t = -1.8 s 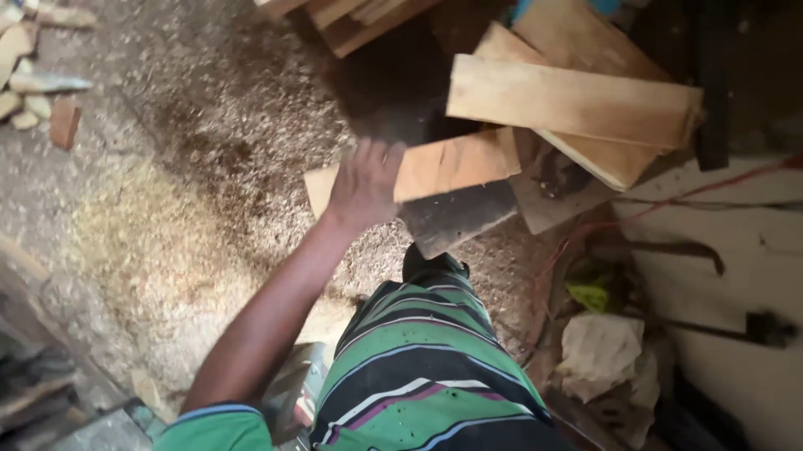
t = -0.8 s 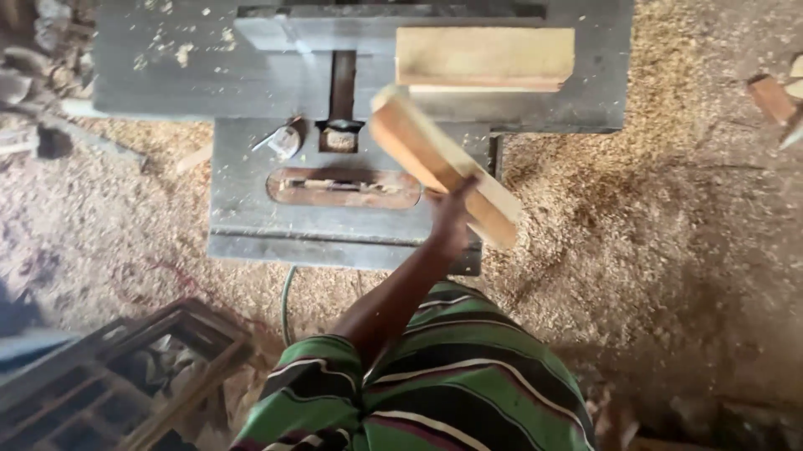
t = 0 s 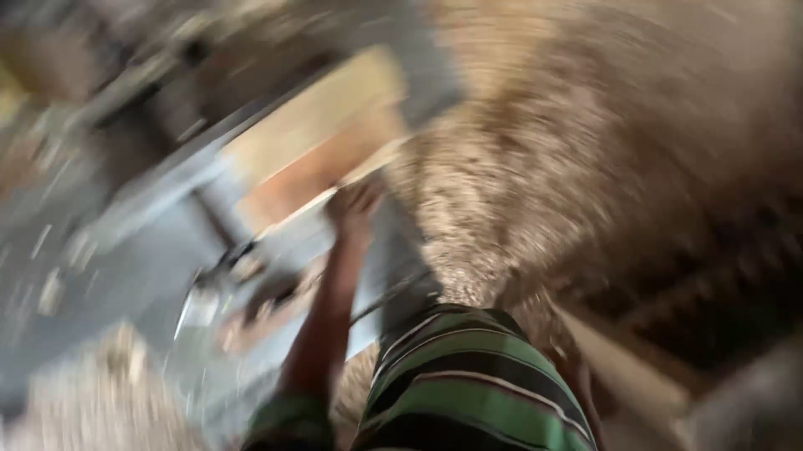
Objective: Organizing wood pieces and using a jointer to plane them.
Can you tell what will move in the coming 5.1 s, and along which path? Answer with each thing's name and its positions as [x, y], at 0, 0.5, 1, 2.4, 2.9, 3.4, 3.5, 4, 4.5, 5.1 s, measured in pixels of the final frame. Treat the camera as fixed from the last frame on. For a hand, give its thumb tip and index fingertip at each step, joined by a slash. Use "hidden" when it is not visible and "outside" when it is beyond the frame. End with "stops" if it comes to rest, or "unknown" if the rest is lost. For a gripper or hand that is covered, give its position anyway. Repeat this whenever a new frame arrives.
bundle of orange-toned planks: [326, 179] hidden hidden [308, 166] hidden hidden hidden hidden hidden hidden
pale wooden plank: outside outside outside [372, 222] [296, 153] [313, 191] stops
reddish wooden plank: outside outside outside [400, 215] [384, 188] [338, 195] [338, 195] [324, 196] outside outside
bundle of tan planks: outside outside outside outside outside outside outside outside outside [667, 174]
left hand: [340, 185]/[355, 181] [545, 308]/[537, 300] [638, 355]/[630, 343] [356, 295]/[326, 256] [285, 202]/[241, 171] [266, 239]/[235, 223] [290, 261]/[269, 248] [372, 229]/[342, 211] [464, 434]/[478, 384] [398, 366]/[382, 346]
right hand: [552, 347]/[556, 337] [703, 436]/[710, 435] outside [371, 224]/[374, 217] [350, 207]/[355, 184] [382, 216]/[380, 212] [416, 204]/[428, 186] [406, 195]/[419, 163] [459, 282]/[452, 261] [657, 195]/[713, 161]

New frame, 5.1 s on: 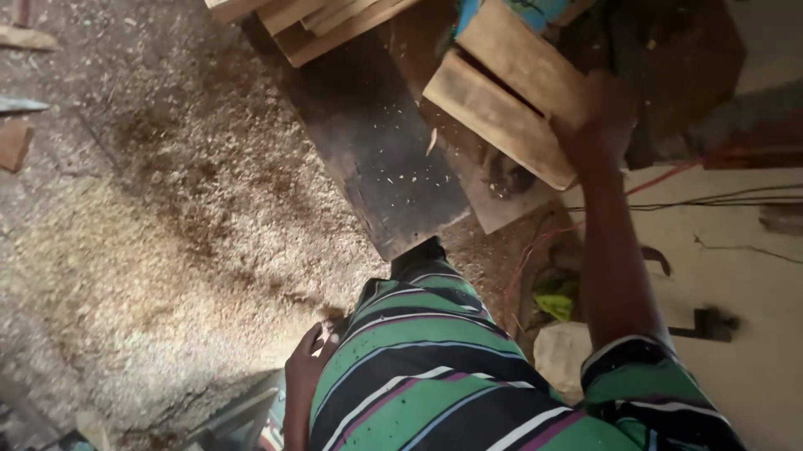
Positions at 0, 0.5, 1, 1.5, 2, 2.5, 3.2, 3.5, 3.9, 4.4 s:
bundle of tan planks: [521, 94] [542, 118] [544, 141] [554, 177] [425, 202] [226, 226] [248, 209] [223, 223] stops
left hand: [333, 342]/[317, 328] [328, 327]/[317, 313] [314, 304]/[299, 291] [341, 302]/[327, 280] [398, 297]/[356, 248] [213, 296]/[143, 307] [211, 276]/[150, 266] [248, 269]/[192, 261] [379, 270]/[348, 231] [488, 252]/[482, 201]
right hand: [532, 121]/[566, 76] [562, 145]/[592, 114] [518, 179]/[564, 120] [521, 226]/[521, 195] [414, 216]/[400, 213] [248, 242]/[261, 248] [308, 189]/[320, 138] [396, 230]/[402, 204] [583, 244]/[587, 234] outside

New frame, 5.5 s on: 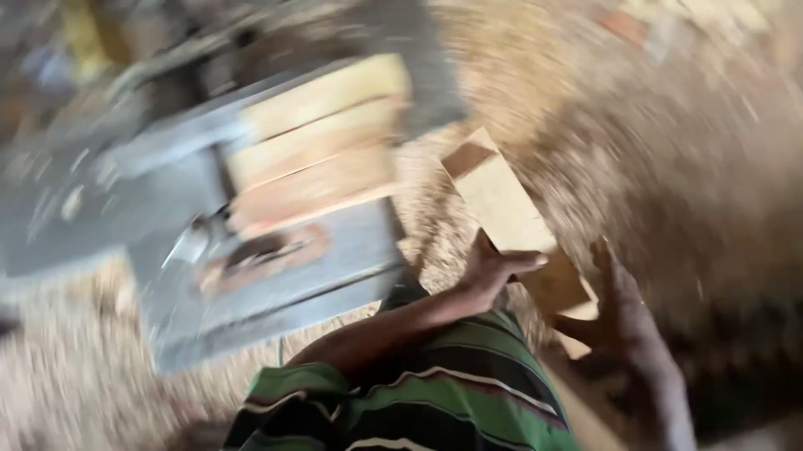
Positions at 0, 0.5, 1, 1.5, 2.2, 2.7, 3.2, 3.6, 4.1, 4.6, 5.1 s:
bundle of broad planks: [517, 232] [328, 104] [314, 135] [314, 107] hidden hidden hidden hidden hidden hidden [323, 103]
bundle of saw-marked planks: hidden hidden hidden hidden outside outside outside outside outside outside [465, 211]
left hand: [541, 261]/[517, 234] [343, 134]/[363, 142] [276, 208]/[241, 192] [292, 169]/[225, 139] [520, 286]/[516, 237] [608, 327]/[613, 282] [609, 327]/[615, 286] [652, 341]/[661, 301] [622, 325]/[632, 287] [634, 363]/[652, 328] [504, 265]/[491, 226]
right hand: [552, 320]/[585, 251] [375, 121]/[334, 72] [352, 165]/[332, 112] [363, 144]/[364, 124] outside outside outside outside outside outside [509, 297]/[540, 213]

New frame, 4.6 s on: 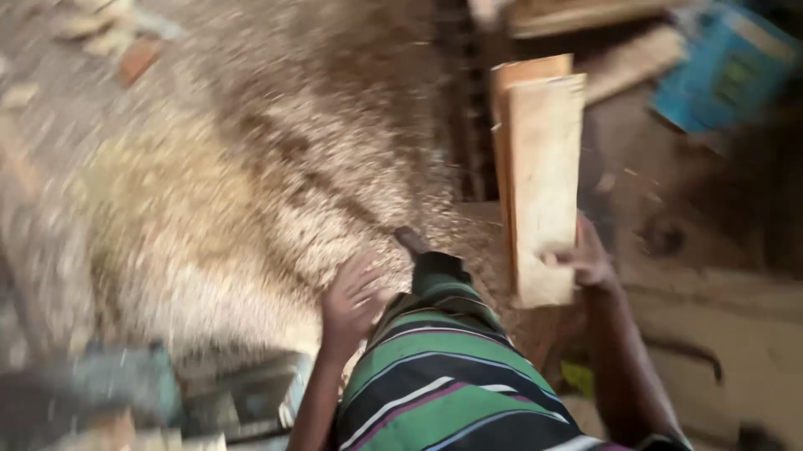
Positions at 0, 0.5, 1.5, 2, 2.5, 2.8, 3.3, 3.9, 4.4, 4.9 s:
bundle of saw-marked planks: [542, 185] outside outside outside outside outside outside outside stops
left hand: [386, 295]/[364, 255] [248, 447]/[230, 412] outside outside outside outside outside outside [326, 367]/[280, 354] [332, 294]/[291, 279]
right hand: [548, 255]/[542, 204] [287, 438]/[206, 390] outside outside outside outside outside [181, 404]/[155, 390] [488, 205]/[476, 202] [603, 101]/[593, 68]

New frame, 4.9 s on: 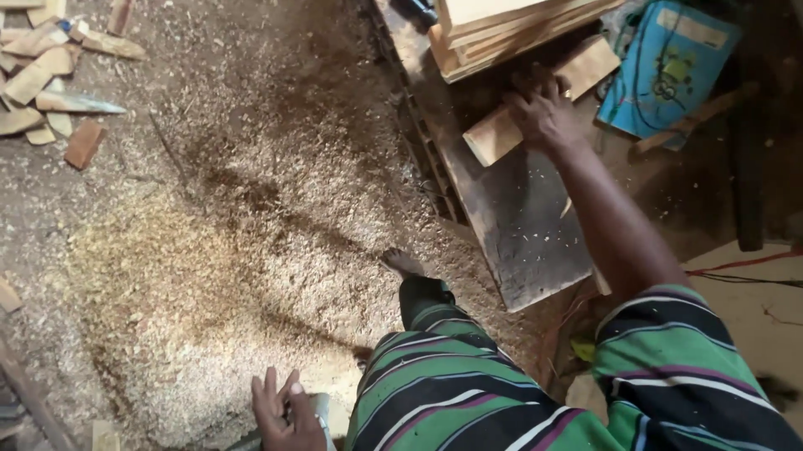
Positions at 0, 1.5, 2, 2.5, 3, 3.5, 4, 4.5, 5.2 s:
thin brown-streaked plank: [542, 100] [521, 153] stops
light tan plank: hidden hidden [463, 88] [264, 383] outside outside hidden hidden hidden
thick yellowish plank: [514, 10] hidden [489, 60] [285, 321] outside outside outside hidden hidden
left hand: [295, 392]/[252, 385] [335, 354]/[314, 335] [346, 363]/[329, 345] outside outside outside outside outside [309, 435]/[258, 433]

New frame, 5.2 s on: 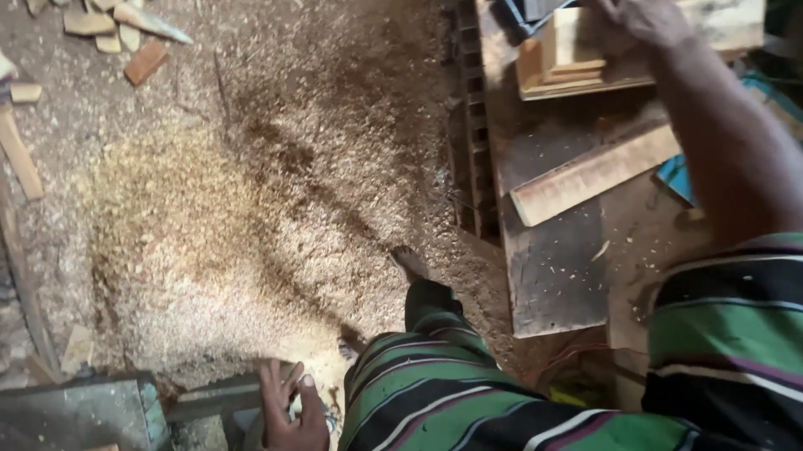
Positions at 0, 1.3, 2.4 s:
brown wooden plank: [659, 31] outside outside
orange-brown plank: [602, 75] [573, 66] outside
left hand: [309, 381]/[262, 365] outside outside
right hand: [602, 81]/[592, 3] [543, 68]/[504, 5] outside

